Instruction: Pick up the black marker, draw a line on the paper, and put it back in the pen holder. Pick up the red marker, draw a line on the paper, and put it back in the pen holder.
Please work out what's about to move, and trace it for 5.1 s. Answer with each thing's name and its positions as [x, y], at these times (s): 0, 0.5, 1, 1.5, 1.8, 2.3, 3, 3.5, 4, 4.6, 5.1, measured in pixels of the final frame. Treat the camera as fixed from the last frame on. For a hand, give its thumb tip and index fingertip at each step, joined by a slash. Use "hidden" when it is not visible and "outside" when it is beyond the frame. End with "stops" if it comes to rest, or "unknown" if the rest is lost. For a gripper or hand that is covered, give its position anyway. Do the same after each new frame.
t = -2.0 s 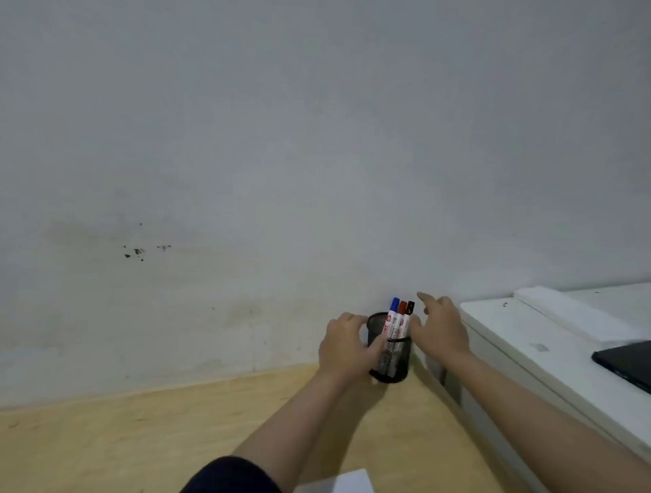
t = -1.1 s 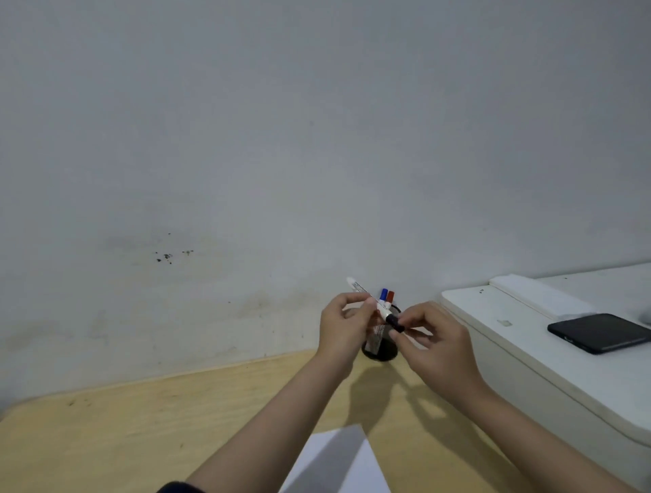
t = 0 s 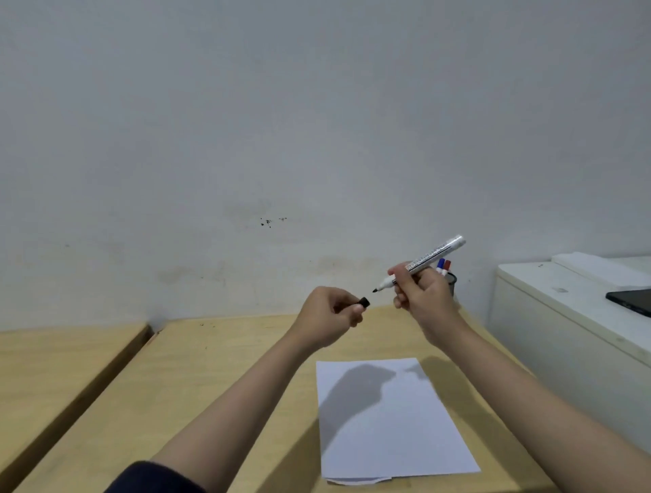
black marker: [419, 264] [380, 295] [354, 333] [347, 348] [345, 348] [355, 342] [367, 322] [377, 305] [413, 284] [448, 279] hidden
black marker cap: [363, 303] [310, 347] [310, 349] [309, 349] [309, 349] [309, 348] [325, 325] [335, 302] [394, 268] [457, 261] hidden
left hand: [358, 307]/[361, 314] [307, 348]/[312, 349] [307, 359]/[307, 352] [325, 381]/[321, 374] [325, 380]/[321, 373] [310, 357]/[310, 341] [325, 328]/[327, 321] [337, 306]/[337, 298] [403, 267]/[397, 259] [435, 277]/[426, 280] [437, 278]/[424, 283]
right hand: [394, 266]/[389, 275] [359, 302]/[360, 310] [324, 331]/[335, 339] [320, 348]/[331, 361] [319, 349]/[330, 360] [329, 332]/[335, 345] [343, 317]/[340, 324] [347, 296]/[342, 300] [406, 289]/[402, 265] [451, 261]/[460, 258] [442, 261]/[444, 260]

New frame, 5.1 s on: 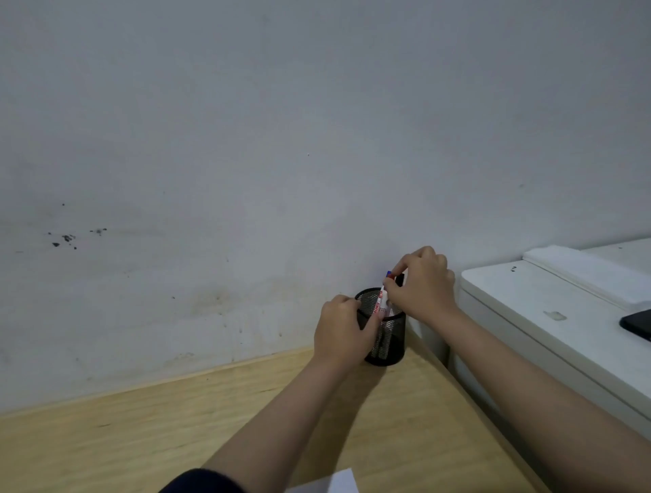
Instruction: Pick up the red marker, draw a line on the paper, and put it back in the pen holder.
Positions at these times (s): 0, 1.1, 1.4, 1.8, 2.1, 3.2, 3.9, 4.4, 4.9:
red marker: [388, 308] outside outside outside outside outside outside outside outside
left hand: [382, 309]/[364, 316] outside outside outside outside outside outside outside outside/[132, 476]
right hand: [388, 278]/[392, 275] [275, 467]/outside [250, 479]/outside outside outside [232, 486]/outside outside outside [187, 463]/[196, 492]

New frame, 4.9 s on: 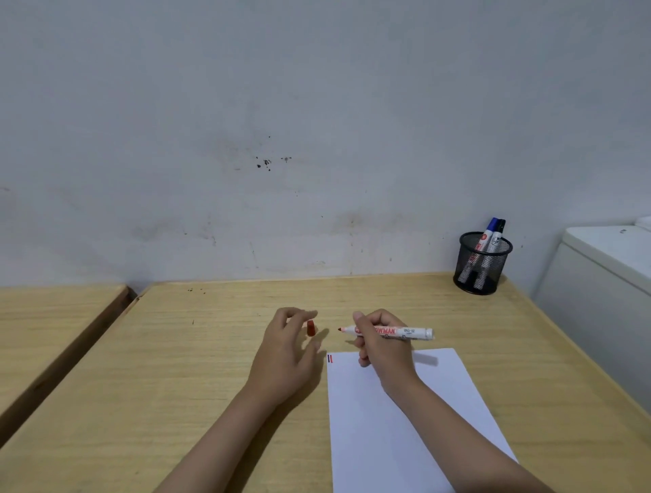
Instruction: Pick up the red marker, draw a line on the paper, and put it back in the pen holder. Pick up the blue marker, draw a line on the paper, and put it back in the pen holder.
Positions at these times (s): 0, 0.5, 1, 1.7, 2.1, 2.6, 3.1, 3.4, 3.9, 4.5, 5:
red marker: [387, 332] [415, 316] [452, 321] [455, 330] [461, 319] [561, 197] [498, 249] stops
blue marker: [478, 250] [478, 250] [478, 250] [478, 250] [478, 250] [478, 250] [478, 250] [479, 245] [492, 231] [463, 255] [470, 284]
red marker cap: [310, 327] [334, 319] [382, 327] [380, 347] [410, 308] [591, 164] [509, 228] [504, 226] stops
blue marker cap: [492, 224] [492, 224] [492, 224] [492, 224] [492, 224] [492, 224] [492, 224] [493, 222] [507, 207] [450, 303] [425, 339]
left hand: [320, 341]/[319, 314] [337, 325]/[339, 314] [386, 336]/[388, 321] [387, 351]/[394, 345] [422, 311]/[426, 293] [488, 250]/[475, 231] [492, 241]/[478, 246] [491, 241]/[479, 241] [482, 227]/[484, 237] [470, 269]/[467, 271] [451, 347]/[433, 334]
right hand: [355, 312]/[359, 330] [387, 287]/[398, 316] [419, 282]/[428, 321] [444, 296]/[405, 337] [428, 321]/[428, 289] [561, 184]/[595, 150] [499, 237]/[507, 220] [490, 226]/[498, 218] [500, 213]/[509, 198] [506, 262]/[516, 246] [473, 269]/[464, 267]

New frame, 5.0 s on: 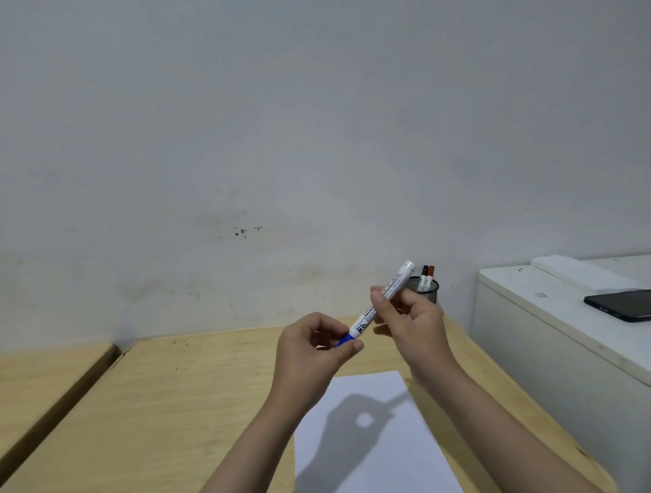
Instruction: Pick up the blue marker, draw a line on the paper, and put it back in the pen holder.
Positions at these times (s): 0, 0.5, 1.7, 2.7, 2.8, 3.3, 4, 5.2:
blue marker: [376, 306] [378, 309] [369, 334] [330, 363] [330, 363] [328, 364] [341, 355] [362, 335]
blue marker cap: [344, 342] [338, 338] [290, 364] [288, 363] [288, 363] [288, 363] [288, 363] [306, 336]
left hand: [361, 346]/[349, 337] [343, 342]/[342, 334] [290, 371]/[284, 355] [305, 405]/[297, 394] [305, 405]/[297, 395] [304, 404]/[296, 395] [291, 366]/[298, 355] [315, 342]/[312, 331]
right hand: [371, 294]/[368, 294] [357, 304]/[357, 317] [349, 333]/[351, 335] [307, 365]/[319, 367] [306, 366]/[317, 368] [307, 370]/[318, 368] [311, 338]/[319, 348] [326, 343]/[328, 333]

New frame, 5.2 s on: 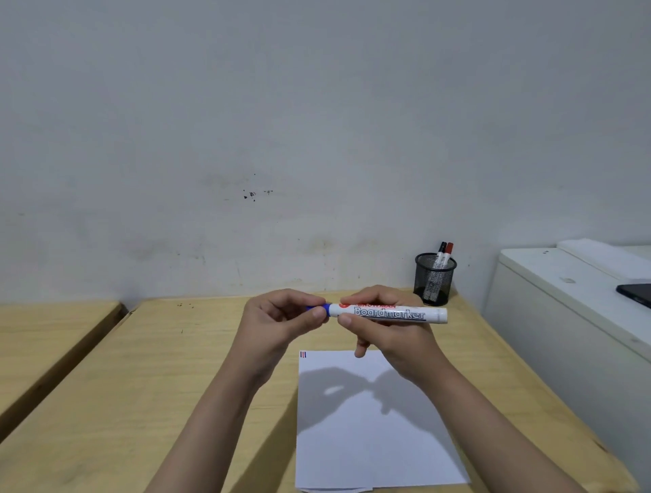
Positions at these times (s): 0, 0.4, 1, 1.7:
blue marker: [378, 313] [372, 281] [476, 238] [447, 267]
blue marker cap: [318, 310] [335, 279] [485, 217] [453, 247]
left hand: [327, 317]/[325, 305] [343, 281]/[342, 275] [425, 253]/[422, 244] [436, 265]/[427, 262]
right hand: [339, 319]/[343, 309] [374, 308]/[377, 310] [474, 234]/[490, 203] [445, 257]/[454, 240]

